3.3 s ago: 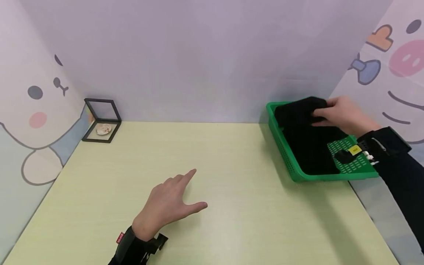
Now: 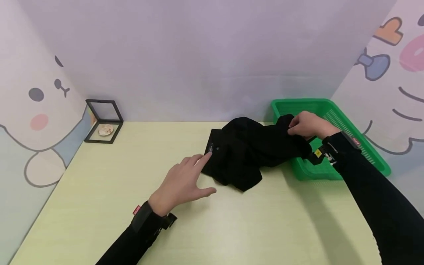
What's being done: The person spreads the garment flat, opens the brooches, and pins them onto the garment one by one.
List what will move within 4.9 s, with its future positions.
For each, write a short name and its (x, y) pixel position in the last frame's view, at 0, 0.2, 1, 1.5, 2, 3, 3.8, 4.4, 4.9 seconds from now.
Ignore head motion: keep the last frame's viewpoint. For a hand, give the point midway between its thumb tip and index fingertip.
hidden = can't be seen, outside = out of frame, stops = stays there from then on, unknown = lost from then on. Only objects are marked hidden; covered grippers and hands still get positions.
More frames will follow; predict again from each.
black button-up shirt: (252, 149) (254, 148) (235, 153) (212, 162) (198, 166) (196, 161) (197, 160) stops
left hand: (216, 172) (231, 162) (207, 172) (170, 180) (139, 182) (147, 152) (184, 155) (203, 169) (204, 173)
right hand: (291, 129) (285, 127) (245, 141) (230, 157) (248, 164) (241, 150) (213, 176) (226, 164) (260, 130)

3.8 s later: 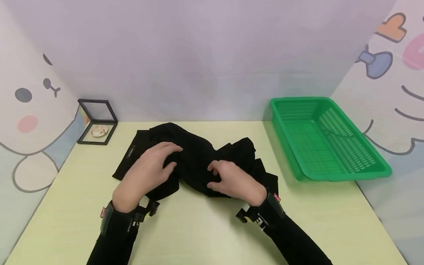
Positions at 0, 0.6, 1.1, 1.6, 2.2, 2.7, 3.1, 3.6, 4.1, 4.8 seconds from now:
black button-up shirt: (195, 162) (195, 159) (197, 161) (196, 164) (191, 165) (191, 165) (190, 162) (189, 166) (187, 165) (184, 167)
left hand: (181, 158) (201, 172) (202, 175) (216, 191) (187, 167) (185, 166) (159, 154) (154, 149) (209, 183) (206, 192)
right hand: (211, 178) (225, 166) (259, 130) (249, 136) (242, 145) (216, 171) (251, 143) (259, 130) (218, 169) (209, 182)

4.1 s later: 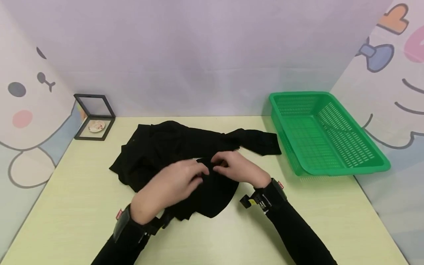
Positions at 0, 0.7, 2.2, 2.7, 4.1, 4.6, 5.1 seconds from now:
black button-up shirt: (184, 160) (182, 163) (172, 175) (184, 174) (193, 176) stops
left hand: (206, 178) (204, 187) (117, 159) (172, 175) (154, 163) (135, 152) (124, 143)
right hand: (216, 165) (207, 177) (212, 176) (207, 175) (212, 186) stops

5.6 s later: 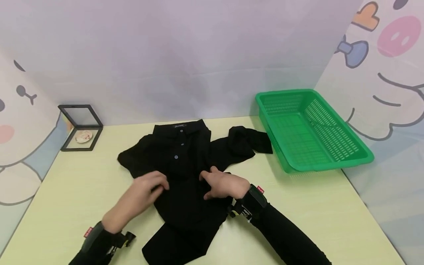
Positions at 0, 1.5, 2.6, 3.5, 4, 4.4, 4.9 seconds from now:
left hand: (168, 186) (125, 158) (207, 166) (154, 160) (98, 157) unknown
right hand: (205, 189) (205, 188) (205, 185) (205, 187) (206, 186) (211, 184) (231, 186)

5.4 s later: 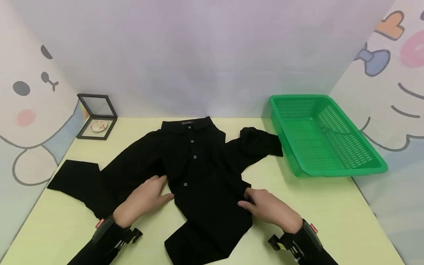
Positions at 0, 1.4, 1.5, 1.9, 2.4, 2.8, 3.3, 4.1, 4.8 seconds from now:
left hand: (173, 188) (170, 185) (176, 195) (189, 201) (205, 194) (198, 188) (195, 183) (165, 189) (155, 190)
right hand: (245, 202) (264, 183) (264, 184) (262, 208) (262, 204) (258, 211) (256, 212) (265, 186) (253, 187)

